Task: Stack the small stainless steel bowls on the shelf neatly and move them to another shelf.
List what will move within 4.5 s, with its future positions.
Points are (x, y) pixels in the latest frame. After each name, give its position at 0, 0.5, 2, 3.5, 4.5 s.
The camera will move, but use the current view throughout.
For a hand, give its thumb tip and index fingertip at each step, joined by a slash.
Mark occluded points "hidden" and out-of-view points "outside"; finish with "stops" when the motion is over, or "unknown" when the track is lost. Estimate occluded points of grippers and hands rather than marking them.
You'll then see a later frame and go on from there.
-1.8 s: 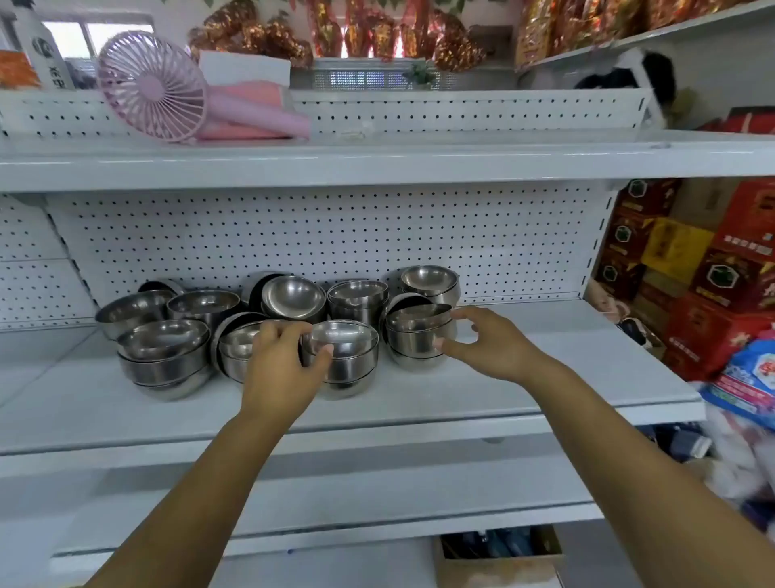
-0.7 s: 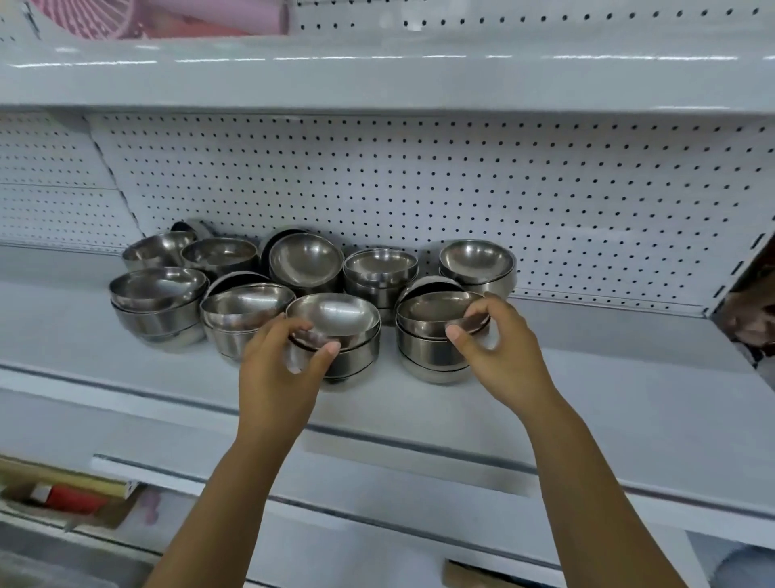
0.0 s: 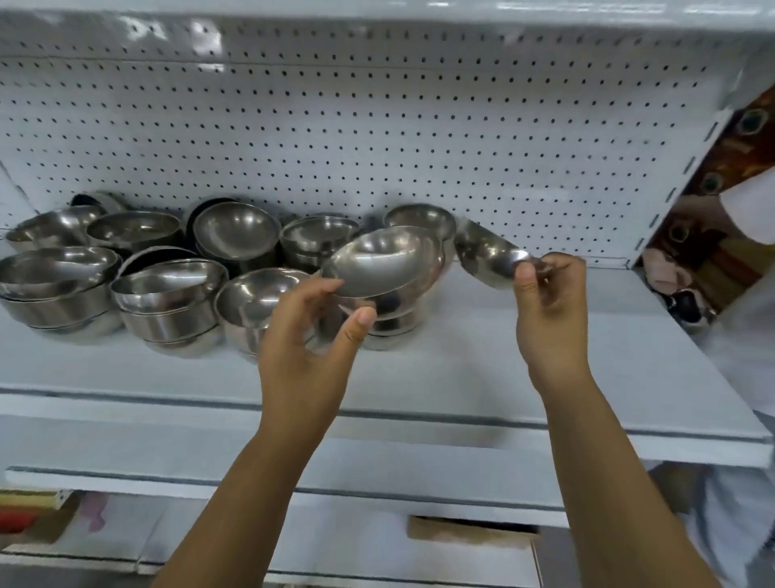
small stainless steel bowl: (383, 269) (501, 335) (494, 370) (470, 363) (470, 363)
small stainless steel bowl: (494, 258) (610, 325) (505, 330) (476, 347) (476, 347)
small stainless steel bowl: (420, 221) (420, 221) (420, 221) (413, 229) (490, 303)
left hand: (365, 312)/(342, 285) (497, 380)/(480, 353) (468, 351)/(464, 324) (511, 376)/(443, 317) (498, 373)/(435, 319)
right hand: (520, 265)/(535, 268) (637, 350)/(648, 351) (520, 376)/(546, 319) (427, 228)/(429, 238) (526, 322)/(524, 320)

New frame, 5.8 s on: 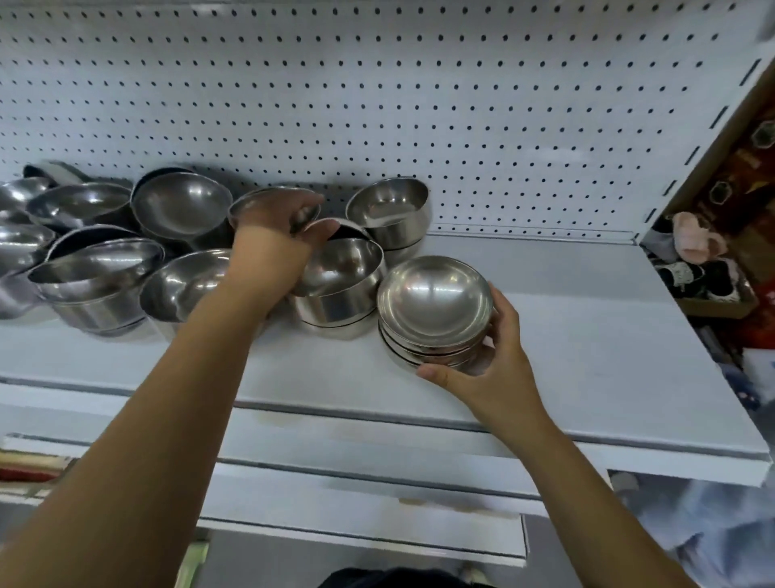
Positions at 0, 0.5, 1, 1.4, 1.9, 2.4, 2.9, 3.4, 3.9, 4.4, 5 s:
small stainless steel bowl: (343, 230) (352, 234) (348, 236) (344, 231) (327, 215) (343, 194) (433, 256) (449, 283) (433, 280) stops
small stainless steel bowl: (269, 204) (269, 204) (269, 204) (269, 204) (269, 204) (269, 204) (269, 204) (269, 204) (269, 204) (293, 205) (336, 167)
left hand: (333, 224)/(327, 210) (342, 231)/(336, 227) (344, 227)/(346, 223) (344, 216)/(346, 204) (333, 166)/(329, 165) (324, 123)/(332, 137) (419, 192)/(407, 224) (448, 223)/(433, 242) (380, 184)/(377, 199) (295, 214)/(290, 220) (314, 189)/(317, 192)
right hand: (417, 379)/(474, 283) (414, 372)/(482, 283) (413, 371)/(480, 283) (415, 370)/(478, 284) (414, 370)/(479, 283) (413, 372)/(481, 283) (417, 370)/(481, 285) (423, 362)/(494, 285) (420, 351)/(491, 277) (409, 340)/(484, 273) (411, 339)/(482, 275)

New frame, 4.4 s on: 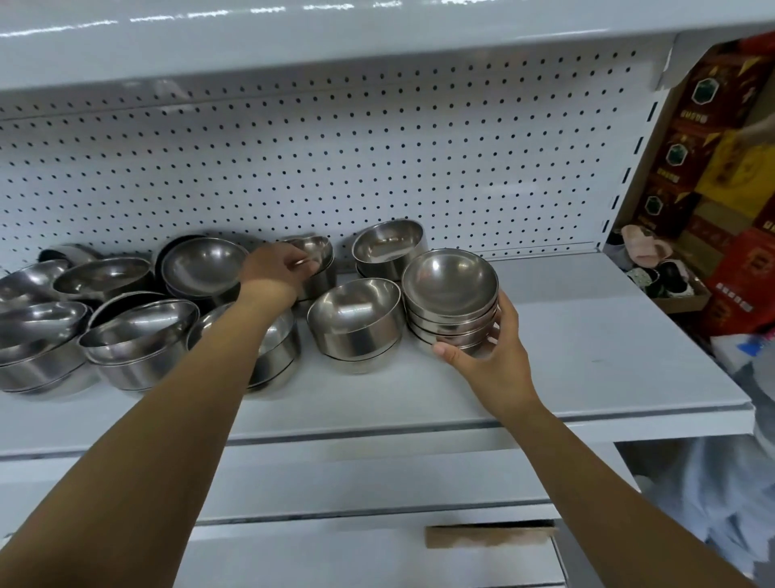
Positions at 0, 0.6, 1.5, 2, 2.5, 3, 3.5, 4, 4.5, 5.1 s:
small stainless steel bowl: (448, 346) (448, 346) (448, 346) (449, 346) (451, 344) (607, 396) outside hidden hidden hidden
small stainless steel bowl: (449, 335) (449, 335) (449, 335) (451, 335) (452, 333) (617, 383) outside hidden hidden hidden
small stainless steel bowl: (451, 324) (451, 324) (451, 324) (453, 324) (454, 323) (617, 370) outside hidden hidden hidden
small stainless steel bowl: (451, 285) (451, 285) (451, 285) (454, 312) (454, 312) (617, 357) outside hidden hidden hidden
small stainless steel bowl: (303, 255) (337, 218) (453, 275) (454, 272) (455, 271) (640, 306) outside hidden hidden hidden
left hand: (313, 260)/(307, 266) (337, 234)/(339, 236) (446, 308)/(443, 259) (441, 318)/(445, 245) (447, 318)/(447, 229) (609, 363)/(595, 258) outside unknown
right hand: (433, 353)/(486, 286) (435, 351)/(484, 288) (434, 358)/(488, 291) (432, 362)/(475, 302) (439, 363)/(484, 306) (566, 407)/(633, 348) outside unknown

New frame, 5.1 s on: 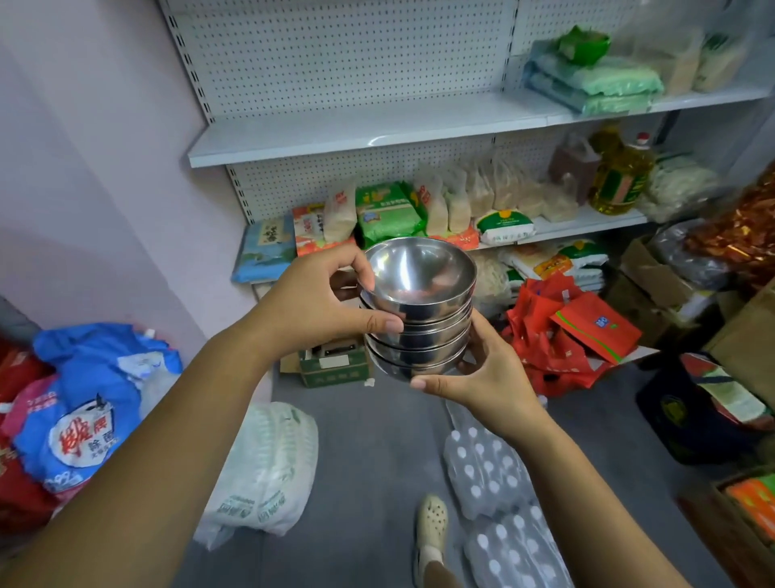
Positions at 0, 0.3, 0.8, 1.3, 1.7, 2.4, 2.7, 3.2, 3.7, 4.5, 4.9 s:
small stainless steel bowl: (417, 370) (384, 252) (318, 176) (261, 131) (264, 120) (247, 123) (234, 115) (224, 115) (223, 114) (230, 110) (230, 110)
small stainless steel bowl: (417, 356) (383, 239) (315, 165) (258, 121) (261, 111) (244, 115) (231, 107) (222, 107) (219, 106) (227, 102) (227, 102)
small stainless steel bowl: (417, 341) (382, 224) (313, 154) (255, 111) (257, 103) (241, 108) (228, 99) (219, 99) (217, 98) (225, 94) (225, 94)
small stainless steel bowl: (417, 326) (381, 211) (310, 145) (252, 103) (254, 95) (238, 101) (225, 93) (216, 92) (214, 91) (222, 88) (222, 88)
small stainless steel bowl: (417, 276) (378, 166) (300, 110) (243, 75) (245, 73) (229, 83) (219, 77) (212, 77) (208, 76) (217, 79) (217, 79)
left hand: (402, 321)/(364, 284) (372, 204)/(341, 190) (302, 132)/(282, 99) (243, 91)/(227, 70) (244, 89)/(234, 78) (231, 98)/(210, 85) (223, 93)/(208, 77) (206, 89)/(201, 87) (203, 93)/(200, 88) (232, 131)/(210, 124) (259, 197)/(234, 200)
right hand: (410, 376)/(435, 300) (385, 264)/(397, 214) (317, 188)/(325, 150) (262, 142)/(269, 114) (264, 130)/(266, 105) (243, 130)/(250, 112) (232, 125)/(238, 107) (220, 122)/(234, 112) (218, 120)/(234, 108) (251, 128)/(250, 118) (263, 172)/(245, 164)

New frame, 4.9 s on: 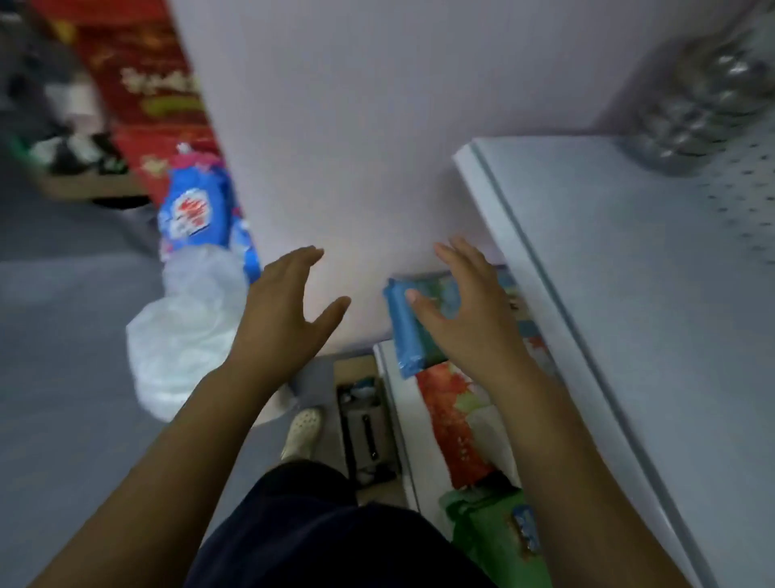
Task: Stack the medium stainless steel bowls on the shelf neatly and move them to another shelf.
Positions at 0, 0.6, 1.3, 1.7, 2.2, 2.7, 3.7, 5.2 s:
left hand: (344, 303)/(318, 258) outside unknown
right hand: (413, 290)/(436, 242) (97, 453)/(105, 386) outside unknown

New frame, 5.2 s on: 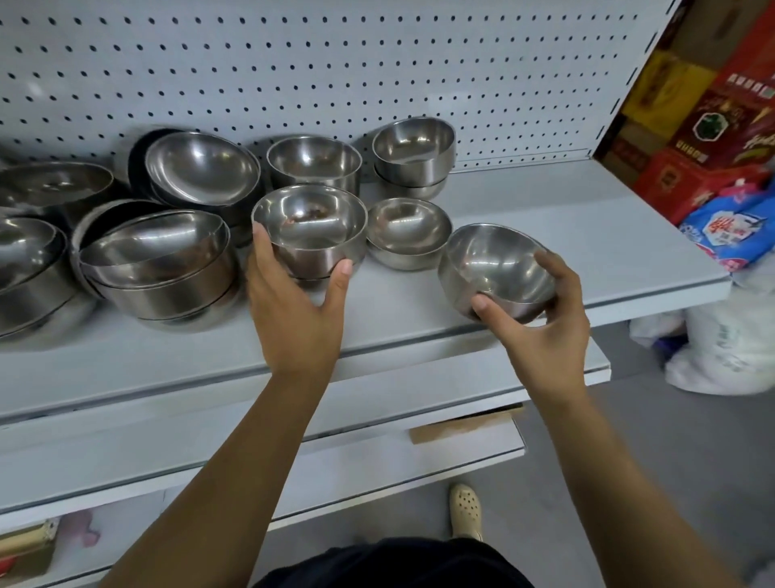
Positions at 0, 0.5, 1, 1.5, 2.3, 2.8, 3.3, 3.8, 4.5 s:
medium stainless steel bowl: (496, 274) (484, 277) (481, 277) (488, 306) (495, 305) (511, 294) (525, 291) (529, 290) (514, 301)
medium stainless steel bowl: (310, 230) (311, 229) (347, 213) (490, 250) (489, 251) (494, 247) (495, 249) (498, 248) (497, 285)
medium stainless steel bowl: (414, 150) (414, 150) (414, 150) (414, 150) (414, 150) (414, 150) (408, 153) (447, 132) (497, 224)
left hand: (345, 261)/(255, 228) (348, 262)/(288, 231) (381, 265)/(322, 230) (487, 289)/(453, 231) (496, 301)/(436, 234) (531, 289)/(435, 222) (534, 276)/(418, 228) (535, 277)/(425, 225) (529, 276)/(416, 242)
right hand: (476, 302)/(532, 253) (457, 320)/(539, 245) (490, 322)/(514, 243) (487, 314)/(507, 253) (582, 217)/(545, 205) (458, 160)/(455, 138) (424, 167)/(431, 160) (484, 149)/(489, 140) (572, 234)/(537, 206)

